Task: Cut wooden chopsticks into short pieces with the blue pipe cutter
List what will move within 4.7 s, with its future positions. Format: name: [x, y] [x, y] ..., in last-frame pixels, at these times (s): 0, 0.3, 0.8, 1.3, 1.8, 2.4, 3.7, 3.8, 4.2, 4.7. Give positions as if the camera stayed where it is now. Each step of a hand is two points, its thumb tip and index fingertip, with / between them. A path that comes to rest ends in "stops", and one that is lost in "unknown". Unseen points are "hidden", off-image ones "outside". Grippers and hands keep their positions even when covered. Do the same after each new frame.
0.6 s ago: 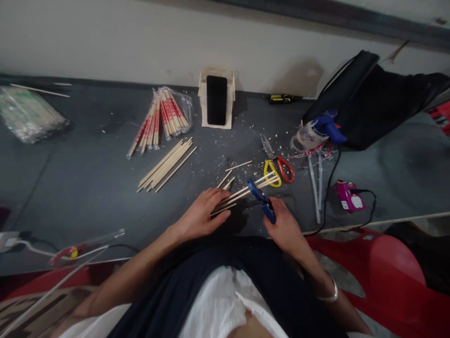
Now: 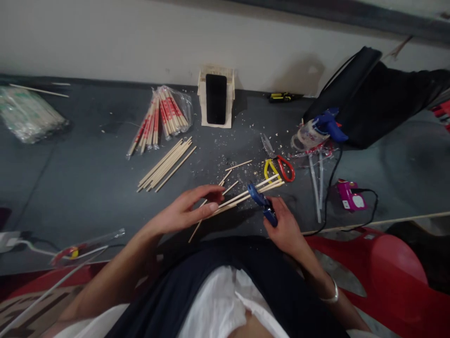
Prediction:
blue pipe cutter: [264, 205] [256, 213] [255, 214] [255, 213] [256, 208] [263, 208] [260, 229] stops
small bundle of wooden chopsticks: [238, 200] [239, 203] [238, 208] [238, 208] [239, 203] [238, 206] [237, 222] stops
left hand: [219, 206]/[226, 193] [241, 208]/[237, 216] [239, 213]/[229, 222] [235, 216]/[224, 230] [236, 209]/[225, 222] [251, 201]/[237, 220] [255, 220]/[235, 237] [256, 221]/[235, 238] [255, 227]/[234, 241] [254, 222]/[234, 237]
right hand: [265, 217]/[259, 201] [258, 224]/[252, 205] [256, 222]/[253, 213] [250, 219]/[250, 215] [249, 213]/[251, 215] [254, 224]/[272, 224] [249, 244]/[250, 250] [248, 246]/[251, 253] [249, 249]/[255, 255] [252, 246]/[261, 254]

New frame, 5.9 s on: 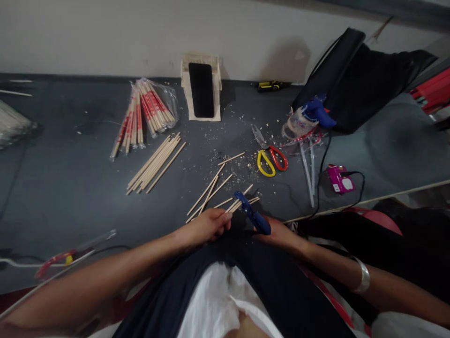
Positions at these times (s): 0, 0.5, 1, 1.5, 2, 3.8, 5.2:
blue pipe cutter: [257, 218] [259, 217] [258, 220] [268, 209] [277, 196] [277, 199] [277, 199]
small bundle of wooden chopsticks: [231, 209] [233, 213] [234, 214] [224, 206] [217, 186] [194, 169] [195, 171]
black fabric bag: [359, 82] [359, 82] [359, 82] [359, 82] [359, 82] hidden [270, 56]
left hand: [244, 211]/[227, 227] [246, 215]/[229, 231] [251, 212]/[232, 230] [236, 207]/[224, 223] [225, 189]/[217, 203] [199, 169]/[197, 186] [199, 169]/[199, 185]
right hand: [247, 239]/[254, 233] [249, 226]/[257, 233] [251, 230]/[265, 237] [258, 222]/[271, 230] [276, 204]/[280, 204] unknown

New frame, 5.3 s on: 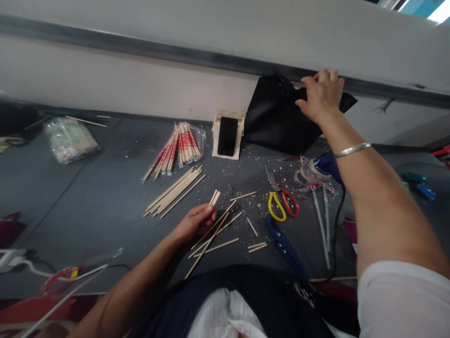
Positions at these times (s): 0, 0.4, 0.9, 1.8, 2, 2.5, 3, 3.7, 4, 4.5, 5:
small bundle of wooden chopsticks: [211, 206] [208, 205] [217, 207] [225, 207] [221, 197] [216, 196] [216, 194] [212, 189] stops
single wooden chopstick: [219, 234] [219, 234] [219, 234] [219, 234] [219, 234] [219, 234] [219, 231] [218, 197] [216, 194] hidden hidden
left hand: [215, 206]/[211, 219] [213, 208]/[208, 218] [226, 216]/[216, 226] [225, 211]/[227, 212] [222, 209]/[222, 204] [220, 206]/[219, 204] [219, 202]/[221, 201] [217, 197]/[218, 194] [217, 198]/[218, 195] [217, 198]/[216, 196] [216, 198]/[214, 199]
right hand: [287, 92]/[303, 88] [259, 210]/[255, 201] [300, 223]/[294, 219] [221, 195]/[225, 205] [217, 192]/[217, 198] [211, 195]/[209, 196] [242, 242]/[244, 247] [221, 185]/[218, 188] [215, 189]/[213, 193] [211, 190]/[213, 197] [205, 191]/[208, 197]

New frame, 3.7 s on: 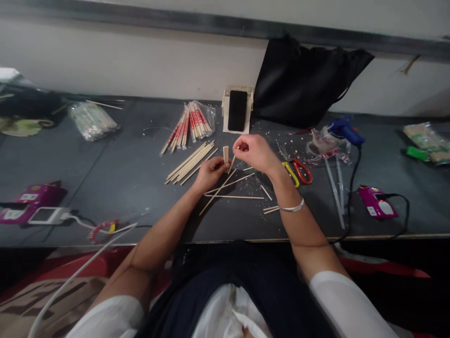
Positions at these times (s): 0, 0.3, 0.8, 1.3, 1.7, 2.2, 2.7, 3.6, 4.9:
small bundle of wooden chopsticks: [226, 159] [227, 159] [227, 159] [227, 160] [226, 160] [231, 168] [228, 160] [224, 159] [226, 157]
left hand: [231, 164]/[231, 165] [231, 166]/[231, 166] [230, 167]/[229, 167] [230, 167]/[227, 169] [229, 167]/[226, 170] [239, 174]/[236, 180] [234, 169]/[229, 174] [230, 167]/[227, 167] [231, 162]/[232, 163]
right hand: [235, 151]/[232, 153] [229, 155]/[228, 159] [225, 157]/[227, 164] [220, 158]/[223, 164] [219, 158]/[222, 163] [221, 158]/[230, 165] [219, 156]/[229, 164] [218, 158]/[221, 164] [220, 155]/[223, 161]

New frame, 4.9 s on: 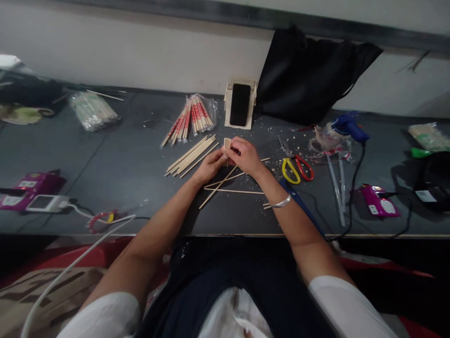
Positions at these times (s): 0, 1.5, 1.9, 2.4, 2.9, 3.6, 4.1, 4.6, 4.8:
small bundle of wooden chopsticks: [227, 150] [226, 151] [225, 143] [239, 126] [243, 136] [243, 139] [245, 141] stops
scissors with red and yellow handles: [293, 162] [290, 163] [291, 165] [303, 151] [285, 134] [274, 144] stops
left hand: [232, 155]/[233, 157] [233, 152]/[230, 159] [233, 140]/[232, 148] [247, 122]/[245, 134] [252, 141]/[244, 151] [247, 143]/[238, 153] [251, 143]/[241, 154] [252, 146]/[242, 156] [252, 146]/[242, 156]
right hand: [221, 149]/[224, 155] [276, 159]/[275, 156] [291, 175]/[292, 162] [291, 158]/[291, 150] [272, 142]/[272, 129] [261, 156]/[263, 138] [264, 153]/[264, 136] [269, 150]/[262, 138] [268, 151]/[260, 139]

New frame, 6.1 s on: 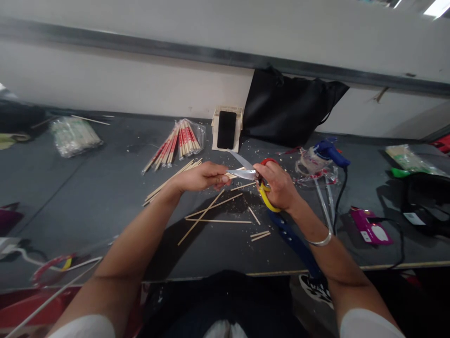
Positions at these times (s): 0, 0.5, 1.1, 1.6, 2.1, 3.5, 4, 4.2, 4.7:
small bundle of wooden chopsticks: [229, 175] [228, 173] [228, 170] [225, 166] [226, 169] [234, 186] [234, 183] [231, 179] [233, 184]
scissors with red and yellow handles: [258, 177] [258, 174] [259, 171] [262, 166] [266, 171] [270, 189] [273, 186] [272, 185] [270, 190]
left hand: [233, 180]/[225, 187] [233, 179]/[225, 185] [232, 176]/[224, 182] [231, 171]/[226, 179] [232, 175]/[226, 182] [237, 194]/[229, 196] [238, 191]/[230, 196] [235, 188]/[229, 195] [237, 193]/[228, 197]
right hand: [259, 182]/[246, 167] [259, 178]/[248, 168] [261, 175]/[249, 161] [265, 172]/[250, 155] [270, 177]/[252, 159] [274, 195]/[253, 174] [274, 190]/[257, 170] [275, 190]/[258, 170] [272, 193]/[254, 173]

